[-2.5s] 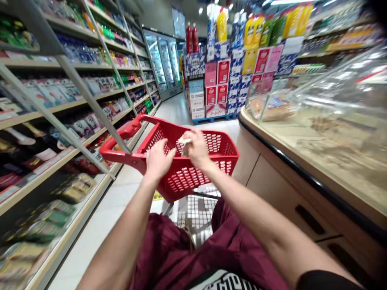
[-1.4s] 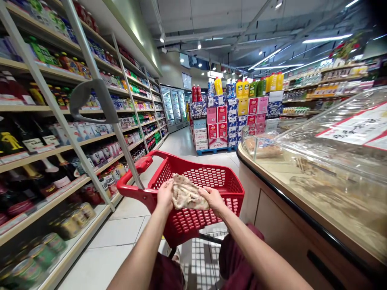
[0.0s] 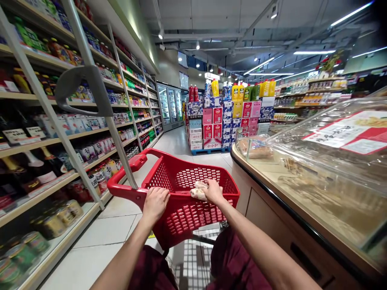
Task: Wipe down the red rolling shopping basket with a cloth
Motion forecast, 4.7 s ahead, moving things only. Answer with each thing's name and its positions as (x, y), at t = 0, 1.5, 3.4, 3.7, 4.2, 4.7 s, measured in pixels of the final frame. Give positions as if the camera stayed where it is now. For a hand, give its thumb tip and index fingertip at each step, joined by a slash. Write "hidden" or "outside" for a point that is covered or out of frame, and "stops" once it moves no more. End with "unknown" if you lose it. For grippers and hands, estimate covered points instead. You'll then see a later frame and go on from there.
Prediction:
red rolling shopping basket: (184, 197) (185, 191) (192, 193) (200, 196) (185, 191) (190, 192)
off-white cloth: (200, 192) (195, 191) hidden (211, 189) (209, 188) (186, 193)
left hand: (170, 194)/(170, 195) (172, 190)/(173, 190) (161, 200)/(169, 190) (165, 192)/(162, 193) (167, 189)/(166, 185) (167, 192)/(169, 187)

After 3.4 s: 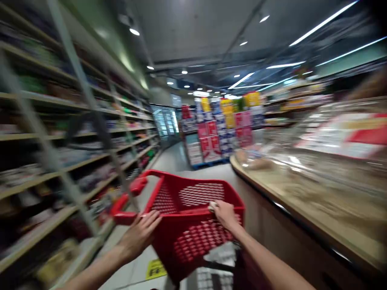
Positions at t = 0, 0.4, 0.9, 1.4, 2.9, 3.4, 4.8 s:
red rolling shopping basket: (189, 219) (199, 220) (181, 217) (186, 219) (180, 219) stops
off-white cloth: hidden (209, 210) (206, 210) (182, 220) (210, 211) (197, 208) hidden
left hand: (155, 234)/(163, 220) (159, 224)/(155, 225) (161, 219)/(160, 214) (161, 223)/(163, 217) (169, 232)/(168, 215) (169, 232)/(169, 215) (170, 236)/(170, 214)

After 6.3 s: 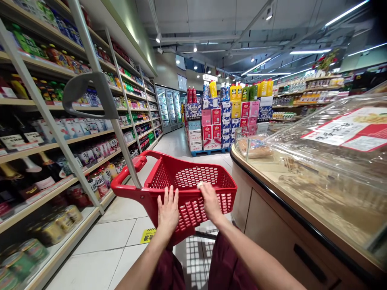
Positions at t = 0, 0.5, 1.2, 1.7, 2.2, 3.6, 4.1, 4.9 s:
off-white cloth: (200, 185) (204, 185) (196, 186) (211, 181) (191, 183) (121, 133) (134, 165) (151, 196)
left hand: (173, 208)/(177, 190) (176, 209)/(176, 190) (178, 208)/(178, 189) (178, 209)/(178, 190) (162, 203)/(163, 187) (133, 206)/(140, 187) stops
right hand: (212, 196)/(203, 185) (212, 197)/(203, 186) (210, 196)/(199, 186) (210, 194)/(201, 182) (200, 196)/(190, 183) (138, 156)/(119, 150) (141, 176)/(125, 171) (159, 218)/(150, 212)

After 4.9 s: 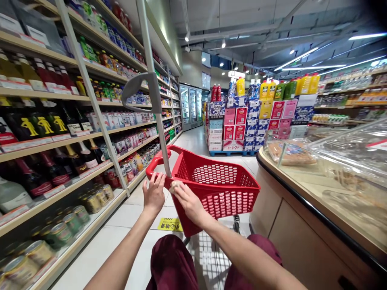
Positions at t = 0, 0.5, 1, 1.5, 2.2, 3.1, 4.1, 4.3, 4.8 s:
off-white cloth: (175, 186) (197, 193) (217, 203) (223, 182) (247, 188) (219, 185) (259, 184) (223, 182) (222, 182)
left hand: (159, 191)/(167, 175) (183, 193)/(189, 179) (189, 194)/(192, 179) (197, 196)/(200, 181) (198, 196)/(202, 182) (198, 199)/(201, 183) stops
right hand: (181, 208)/(174, 201) (201, 204)/(192, 197) (220, 208)/(212, 201) (230, 200)/(223, 192) (253, 204)/(246, 194) (226, 201)/(219, 193) (251, 192)/(242, 181) (234, 193)/(226, 182) (231, 193)/(221, 183)

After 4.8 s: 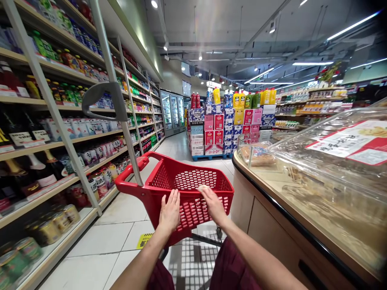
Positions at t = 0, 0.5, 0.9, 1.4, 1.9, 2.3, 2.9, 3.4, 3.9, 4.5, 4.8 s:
red rolling shopping basket: (184, 196) (185, 196) (185, 195) (184, 195) (189, 191) (190, 187) (190, 188) (191, 187) (186, 188) stops
off-white cloth: (200, 188) (209, 186) (202, 187) (207, 185) (169, 183) (185, 177) (213, 169) (203, 164) (182, 169) (199, 164) (182, 164)
left hand: (176, 211)/(179, 193) (174, 213)/(179, 194) (175, 212)/(179, 194) (134, 198)/(136, 182) (146, 192)/(150, 180) (172, 194)/(175, 180) (173, 187)/(177, 171) (171, 192)/(175, 174) (167, 195)/(171, 176) (163, 196)/(168, 178) (183, 183)/(185, 167)
right hand: (209, 199)/(199, 190) (211, 199)/(203, 188) (208, 199)/(197, 188) (212, 198)/(203, 185) (170, 197)/(162, 187) (192, 189)/(182, 179) (213, 177)/(203, 168) (206, 175)/(196, 166) (193, 178)/(182, 170) (199, 173)/(190, 165) (183, 168)/(186, 157)

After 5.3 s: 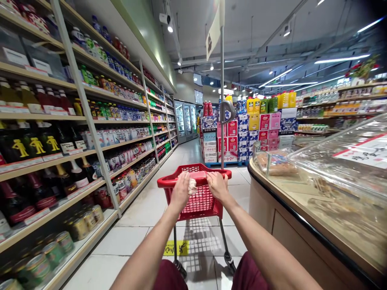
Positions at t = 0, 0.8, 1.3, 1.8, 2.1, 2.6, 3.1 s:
red rolling shopping basket: (196, 192) (194, 194) (193, 195) (191, 196) (191, 198) (194, 198) (194, 197)
off-white cloth: (192, 186) (192, 185) (192, 185) (168, 180) (183, 184) (178, 185) (198, 188)
left hand: (185, 187)/(187, 175) (185, 186)/(189, 179) (187, 185)/(191, 179) (177, 183)/(181, 180) (182, 185)/(187, 181) (182, 185)/(184, 181) (191, 190)/(194, 182)
right hand: (208, 176)/(206, 173) (210, 184)/(206, 178) (210, 186)/(205, 180) (208, 187)/(203, 181) (209, 189)/(204, 182) (212, 188)/(207, 181) (216, 188)/(210, 182)

